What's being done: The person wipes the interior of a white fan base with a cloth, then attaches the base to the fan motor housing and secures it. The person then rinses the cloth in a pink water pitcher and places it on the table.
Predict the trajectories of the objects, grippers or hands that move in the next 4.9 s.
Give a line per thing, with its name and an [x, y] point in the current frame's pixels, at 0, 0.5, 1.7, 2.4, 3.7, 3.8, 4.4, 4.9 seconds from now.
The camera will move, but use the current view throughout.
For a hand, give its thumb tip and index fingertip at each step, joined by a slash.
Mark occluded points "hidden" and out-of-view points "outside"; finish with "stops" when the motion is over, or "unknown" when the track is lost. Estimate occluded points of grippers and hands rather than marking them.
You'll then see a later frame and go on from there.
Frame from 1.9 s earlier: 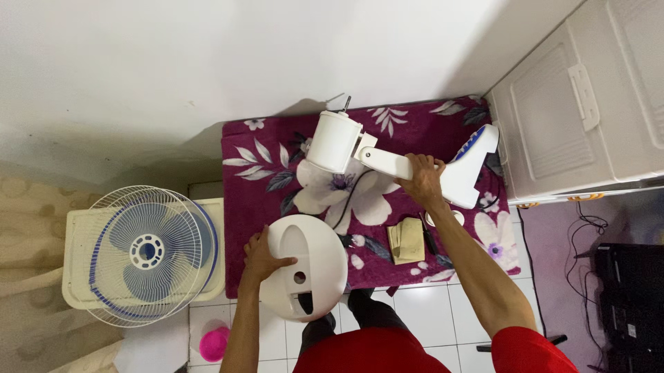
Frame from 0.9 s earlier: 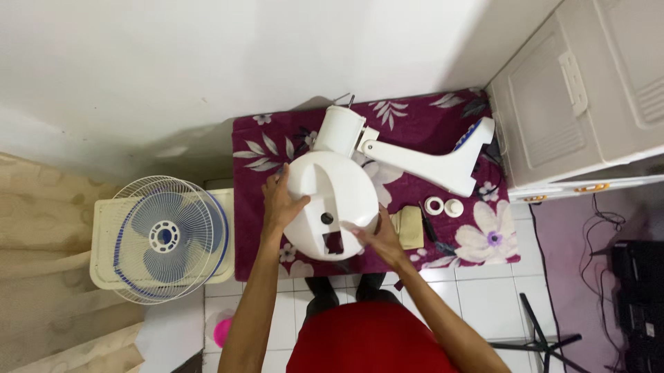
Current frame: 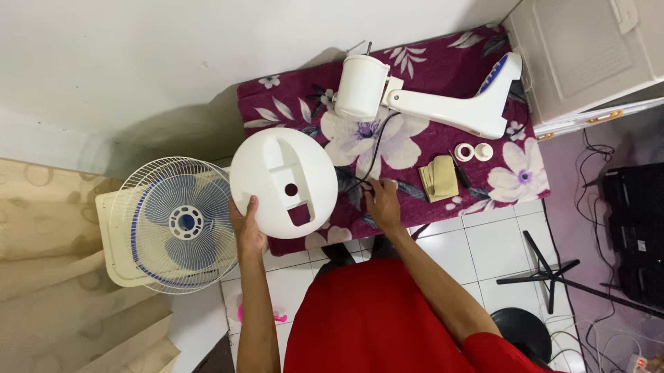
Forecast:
round white fan base: [284, 182] [304, 188] [325, 166] [327, 164] [338, 177] [344, 179] [351, 180] [354, 189]
black power cord: [376, 150] [392, 125] [424, 130] [384, 169] [393, 172] stops
left hand: [256, 197]/[243, 188] [276, 196]/[264, 187] [297, 179]/[282, 166] [297, 177]/[283, 167] [309, 183]/[299, 177] [314, 185]/[304, 178] [324, 187]/[308, 182] [340, 192]/[308, 179]
right hand: [368, 192]/[371, 179] [426, 151]/[429, 150] [361, 183]/[361, 179] [357, 221]/[355, 217] [389, 172]/[391, 159] [384, 164]/[382, 146] [398, 184]/[393, 166] [379, 185]/[376, 176]

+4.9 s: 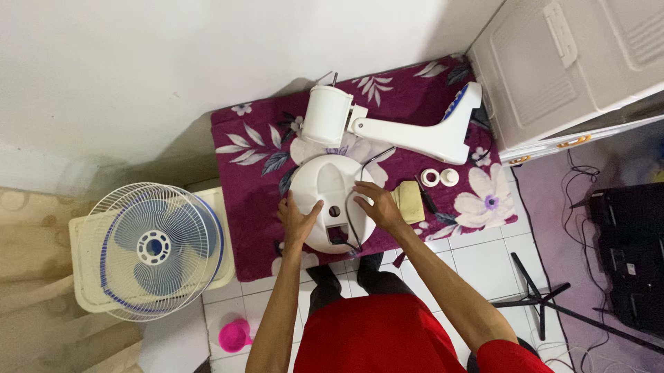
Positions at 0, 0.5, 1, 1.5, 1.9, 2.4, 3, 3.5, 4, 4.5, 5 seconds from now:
round white fan base: [332, 203] [335, 182] [334, 178] [326, 180] [313, 157] stops
white fan motor housing with stand: [394, 134] [387, 115] [388, 112] [386, 85] [415, 86] [429, 102] [448, 88] [429, 109] [408, 132] [405, 129] [427, 118]
black power cord: [350, 202] [350, 202] [350, 202] [350, 202] [350, 202] [290, 124] [308, 129] stops
left hand: [322, 206]/[289, 194] [325, 194]/[288, 175] [321, 195]/[282, 177] [317, 187]/[280, 172] [310, 165]/[274, 151] [309, 136]/[304, 131] [262, 196]/[250, 187] [342, 153]/[314, 153] [345, 141]/[302, 130] [352, 128]/[311, 108] [312, 141]/[297, 131]
right hand: [359, 198]/[355, 189] [377, 142]/[386, 110] [381, 139]/[386, 112] [373, 121]/[393, 84] [394, 117]/[413, 82] [411, 130]/[422, 91] [436, 107]/[431, 96] [422, 123]/[404, 117] [415, 139]/[400, 135] [408, 149]/[411, 164] [383, 154]/[390, 106]

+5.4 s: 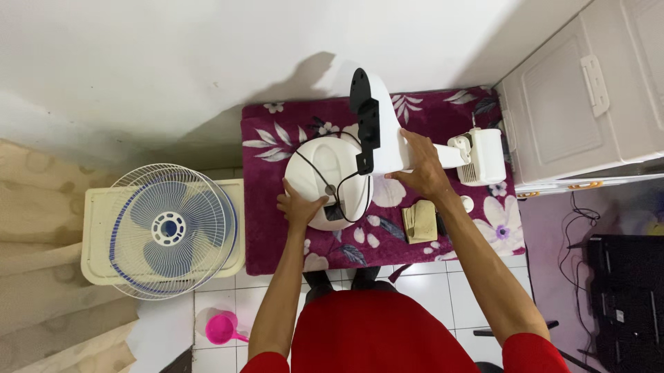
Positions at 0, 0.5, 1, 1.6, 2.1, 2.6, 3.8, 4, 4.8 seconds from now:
round white fan base: [329, 183] [269, 183] [271, 174] [273, 175] [281, 188] [329, 161] [326, 163] [325, 163] [329, 167]
white fan motor housing with stand: [431, 156] [422, 169] [409, 187] [393, 194] stops
black power cord: [313, 168] [313, 168] [313, 168] [313, 168] [313, 168] [345, 179] [271, 202] [272, 204] [312, 196]
left hand: [325, 201]/[283, 182] [268, 200]/[225, 181] [281, 180]/[239, 155] [292, 174]/[245, 141] [296, 149]/[274, 123] [354, 177]/[349, 170] [242, 183]/[253, 191] [220, 207]/[228, 218] [312, 175]/[317, 180]
right hand: [388, 179]/[401, 130] [382, 187]/[390, 145] [375, 208]/[372, 170] [347, 203]/[369, 173] [327, 217]/[339, 186] [369, 196]/[373, 168] [364, 182]/[370, 155] [363, 184]/[368, 159] [344, 202]/[354, 170]

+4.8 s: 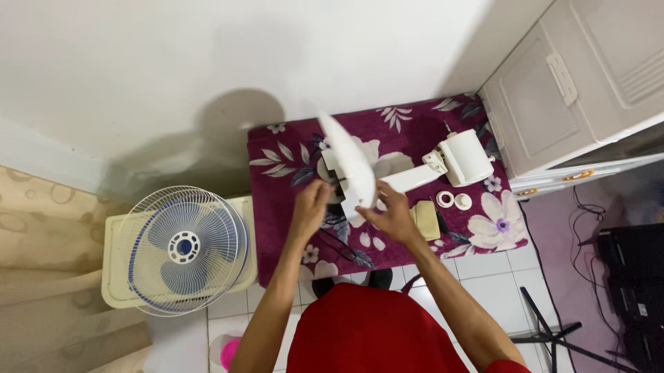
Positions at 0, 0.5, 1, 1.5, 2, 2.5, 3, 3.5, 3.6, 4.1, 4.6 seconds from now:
round white fan base: [349, 163] [300, 169] [297, 149] [280, 144] [268, 160] [264, 170] [262, 183] [293, 175] [302, 171] [329, 181] [346, 169]
white fan motor housing with stand: [411, 178] [411, 178] [405, 189] [413, 190] [428, 188] [424, 178] [408, 183] [389, 190] stops
black power cord: [334, 192] [318, 154] [318, 154] [318, 154] [318, 154] [318, 154] [318, 154] [318, 154] [318, 154] [276, 225] [298, 209]
left hand: [326, 187]/[331, 192] [328, 195]/[301, 186] [316, 178]/[309, 174] [304, 170]/[295, 169] [289, 176]/[279, 173] [283, 185]/[272, 182] [286, 210]/[274, 203] [313, 202]/[304, 192] [321, 206]/[310, 194] [268, 212]/[260, 223] [231, 207]/[238, 217]
right hand: [358, 208]/[365, 179] [325, 227]/[324, 192] [344, 235]/[355, 192] [368, 238]/[357, 201] [400, 246]/[382, 196] [382, 220]/[378, 173] [358, 218]/[352, 183] [312, 246]/[320, 204] [307, 242]/[321, 201] [340, 231]/[350, 200] [355, 223]/[366, 198]

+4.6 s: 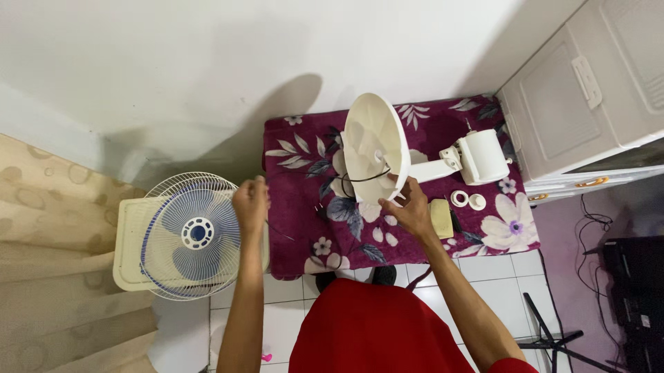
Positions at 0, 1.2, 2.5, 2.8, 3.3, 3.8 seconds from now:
round white fan base: [377, 148] [341, 174] [321, 177] [313, 170] [298, 157] [314, 170]
white fan motor housing with stand: [427, 170] [427, 170] [416, 173] [429, 171] [449, 151] [476, 139]
black power cord: [337, 178] [316, 176] [346, 182] stops
left hand: [261, 179]/[267, 190] [261, 166]/[266, 176] [326, 182]/[316, 174] [316, 182]/[307, 172] [305, 174]/[293, 160] [308, 186]/[292, 170]
right hand: [382, 202]/[394, 179] [352, 220]/[363, 192] [401, 169]/[404, 173] [417, 167]/[415, 168] [420, 161]/[435, 152] [428, 150]/[447, 137]

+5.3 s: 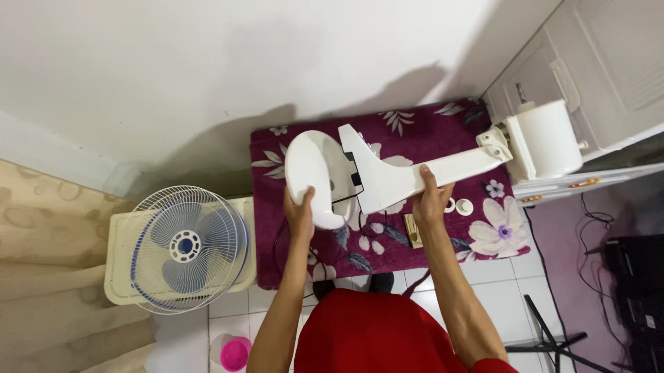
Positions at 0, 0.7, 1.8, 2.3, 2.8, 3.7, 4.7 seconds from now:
round white fan base: [320, 178] [324, 183] [319, 179] [318, 180] [320, 180] [344, 169] [339, 164]
white fan motor housing with stand: [451, 169] [437, 180] [423, 179] stops
black power cord: [345, 198] [345, 198] [366, 205] [361, 214] [356, 213] [332, 225] [326, 231]
left hand: [313, 188]/[299, 178] [321, 202]/[310, 187] [322, 200]/[309, 184] [321, 201]/[309, 186] [327, 202]/[313, 183] [343, 213]/[337, 215] [345, 204]/[339, 197]
right hand: [423, 171]/[441, 168] [428, 177]/[422, 176] [375, 221]/[382, 213] [369, 227]/[365, 226] [365, 226]/[371, 225] [355, 214]/[370, 189] [350, 225]/[368, 189]

